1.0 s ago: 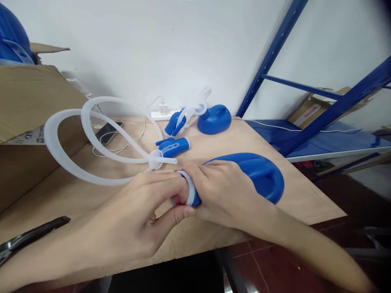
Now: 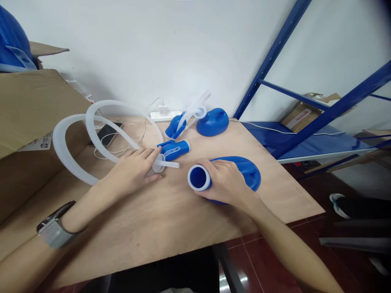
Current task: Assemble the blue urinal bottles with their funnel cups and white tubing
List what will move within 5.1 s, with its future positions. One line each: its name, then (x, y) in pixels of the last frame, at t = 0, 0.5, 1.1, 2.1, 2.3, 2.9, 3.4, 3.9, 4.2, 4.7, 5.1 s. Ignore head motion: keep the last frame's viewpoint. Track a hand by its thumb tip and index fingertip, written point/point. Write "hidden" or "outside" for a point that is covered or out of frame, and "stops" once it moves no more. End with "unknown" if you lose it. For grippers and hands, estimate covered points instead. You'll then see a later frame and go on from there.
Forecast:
blue urinal bottle: (233, 173) (226, 157) (225, 151) stops
blue funnel cup with handle: (175, 150) (176, 151) (174, 155) (185, 175) (185, 177) (185, 179) (185, 181) (187, 183) (190, 181) (197, 192) (197, 191)
coiled white tubing with cap: (104, 148) (102, 147) (99, 146) (106, 151) (109, 153) (120, 167) (118, 158) (131, 174) (130, 157) (123, 137) (125, 139)
white ring: (199, 177) (202, 158) (205, 142) stops
left hand: (161, 170)/(163, 149) (157, 176)/(160, 169) (151, 197)/(154, 176) (164, 176)/(166, 179) (163, 178)/(166, 180) (170, 191)/(169, 188) (170, 193)/(164, 191) (171, 196)/(154, 202) (171, 194)/(162, 190) (172, 182)/(163, 190) (170, 192)/(160, 194)
right hand: (196, 182)/(198, 168) (194, 166)/(194, 146) (174, 168)/(166, 154) (180, 181)/(180, 166) (181, 182)/(181, 167) (182, 184)/(182, 167) (183, 191)/(180, 175) (194, 184)/(179, 180) (189, 190)/(183, 172) (192, 203)/(187, 181) (193, 200)/(190, 179)

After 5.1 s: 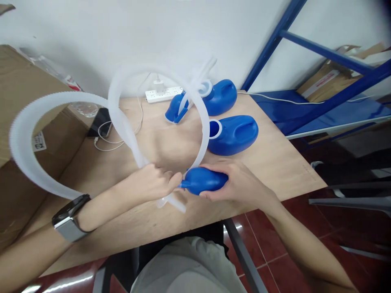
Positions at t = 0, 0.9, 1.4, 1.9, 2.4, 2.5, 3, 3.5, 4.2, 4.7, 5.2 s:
blue funnel cup with handle: (205, 180) (211, 163) (200, 161) (211, 178) (168, 168) (164, 172) (165, 194) (171, 224) (113, 192) (141, 173) (136, 166)
coiled white tubing with cap: (122, 133) (148, 157) (142, 157) (136, 155) (137, 167) stops
white ring: hidden (224, 186) (212, 181) (202, 174) (192, 167) (190, 165) (192, 178) (240, 172) (197, 172) stops
left hand: (179, 183)/(168, 184) (161, 170)/(170, 159) (176, 184)/(183, 156) (181, 169)/(183, 160) (171, 178)/(169, 154) (165, 181)/(164, 157) (172, 207)/(165, 176) (168, 239)/(160, 202) (124, 197)/(104, 170) (146, 177)/(135, 162) unknown
right hand: (202, 190)/(197, 169) (221, 163)/(206, 153) (202, 157)/(198, 151) (207, 194)/(209, 164) (176, 186)/(182, 164) (188, 171)/(196, 157) (192, 190)/(194, 200) (249, 194)/(216, 206) (192, 180)/(190, 181) (201, 172)/(197, 163) (207, 141)/(210, 123)

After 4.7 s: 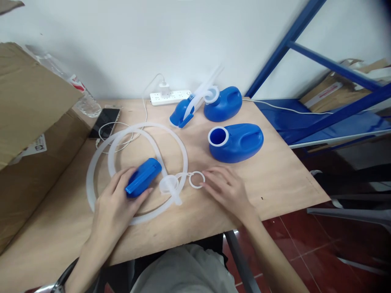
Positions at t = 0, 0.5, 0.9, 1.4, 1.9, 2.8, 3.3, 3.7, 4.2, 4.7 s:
blue urinal bottle: (236, 142) (238, 144) (240, 161) (240, 164) (239, 167) (242, 173) (244, 174) (244, 174) (248, 175) (249, 174)
blue funnel cup with handle: (143, 178) (136, 171) (128, 163) stops
white ring: (218, 136) (216, 140) (211, 167) (213, 172) (209, 172) (215, 184) (215, 187) (217, 188) (210, 180) (162, 174)
right hand: (205, 180)/(201, 172) (212, 148)/(216, 130) (210, 178)/(210, 156) (213, 181)/(211, 161) (211, 176)/(208, 162) (207, 187)/(210, 167) (207, 190)/(211, 170) (208, 190)/(212, 171) (212, 183)/(218, 167) (216, 183)/(222, 165)

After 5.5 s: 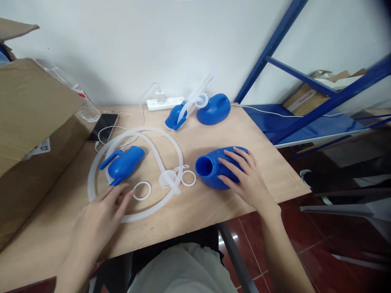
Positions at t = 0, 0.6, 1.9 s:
right hand: (221, 174)/(217, 160) (217, 178)/(213, 164) (169, 190)/(167, 184)

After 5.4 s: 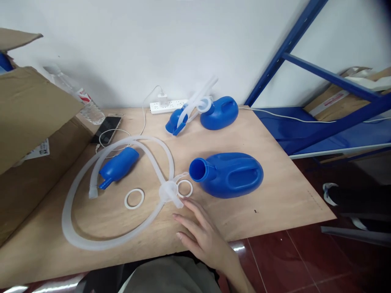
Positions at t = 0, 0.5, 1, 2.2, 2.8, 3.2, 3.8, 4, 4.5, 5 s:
coiled white tubing with cap: (122, 190) (118, 189) (116, 189) (101, 197) stops
white ring: (185, 188) (185, 188) hidden (183, 183) (181, 190) (178, 197) (197, 165) (197, 164) (199, 167) (202, 168)
right hand: (181, 232)/(172, 216) (178, 211)/(180, 208) (164, 199)/(174, 173) (178, 199)/(176, 186) (186, 214)/(174, 210) (198, 208)/(188, 207) (198, 174)/(202, 155) (200, 172)/(202, 152) (202, 170)/(196, 157) (207, 169)/(196, 158)

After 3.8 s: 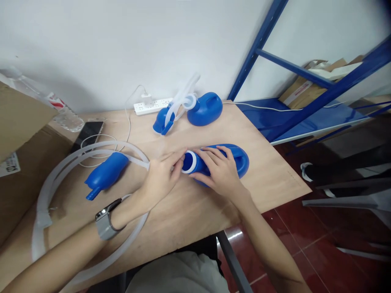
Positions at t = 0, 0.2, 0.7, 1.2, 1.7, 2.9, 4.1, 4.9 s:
blue urinal bottle: (219, 164) (219, 164) (219, 164) (219, 164) (219, 165) (222, 168) (219, 163) (214, 174)
coiled white tubing with cap: (92, 208) (92, 208) (92, 208) (92, 208) (92, 208) (92, 208) (96, 209) (78, 217)
white ring: (189, 162) (189, 161) (190, 163) (193, 164) (192, 169) (195, 171) (191, 165) (182, 163)
left hand: (182, 158)/(190, 149) (192, 168)/(190, 146) (198, 170)/(188, 143) (198, 168)/(191, 144) (187, 160)/(196, 153) (191, 173)/(191, 166) (156, 177)/(154, 158) (168, 163)/(180, 150)
right hand: (190, 170)/(192, 151) (192, 168)/(192, 148) (194, 166)/(186, 154) (198, 164)/(187, 155) (190, 183)/(194, 152) (184, 172)/(195, 164) (189, 170)/(190, 154) (198, 170)/(194, 155)

